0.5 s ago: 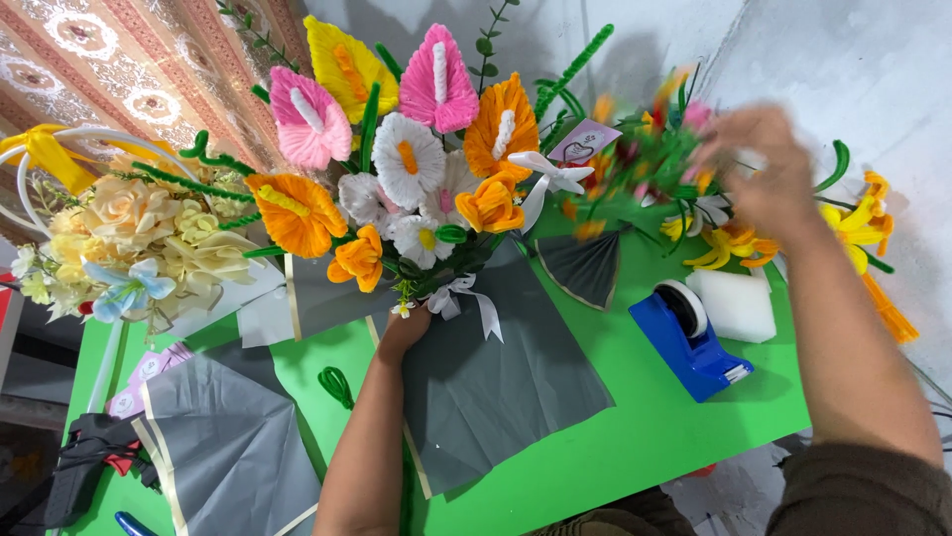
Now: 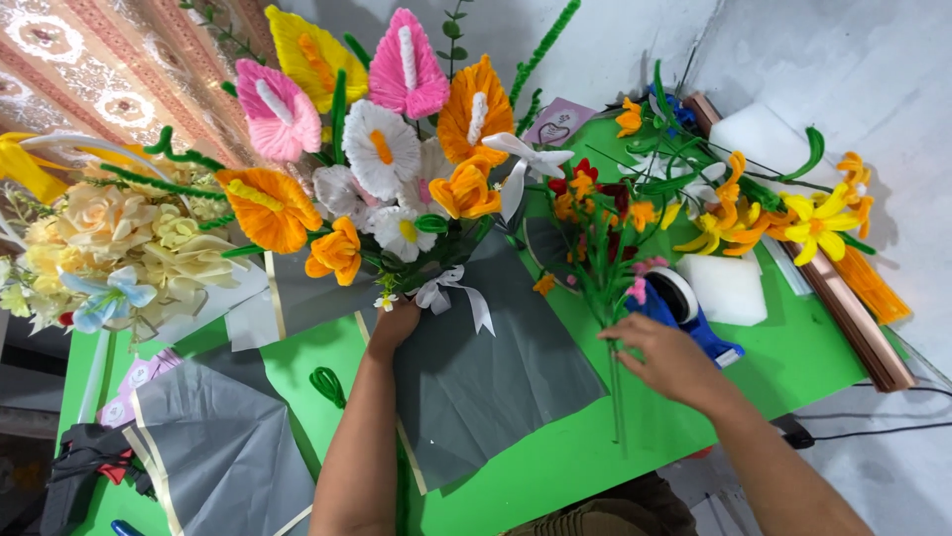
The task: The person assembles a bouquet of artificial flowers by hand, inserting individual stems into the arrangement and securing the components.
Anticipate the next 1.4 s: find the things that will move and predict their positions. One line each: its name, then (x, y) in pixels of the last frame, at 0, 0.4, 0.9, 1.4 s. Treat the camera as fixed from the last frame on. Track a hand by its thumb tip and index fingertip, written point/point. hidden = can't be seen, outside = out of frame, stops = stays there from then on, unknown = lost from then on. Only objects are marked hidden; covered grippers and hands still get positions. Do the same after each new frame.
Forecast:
large wrapped bouquet with white bow: (390, 179) (381, 165) (345, 104) (346, 94)
bunch of small red and orange flower stems: (602, 268) (606, 259) (598, 243) (594, 233)
left hand: (423, 281)/(419, 304) (415, 263)/(415, 290) (400, 220)/(387, 212) (395, 214)/(363, 191)
right hand: (622, 356)/(604, 340) (614, 346)/(608, 325) (613, 337)/(608, 322) (604, 331)/(603, 308)

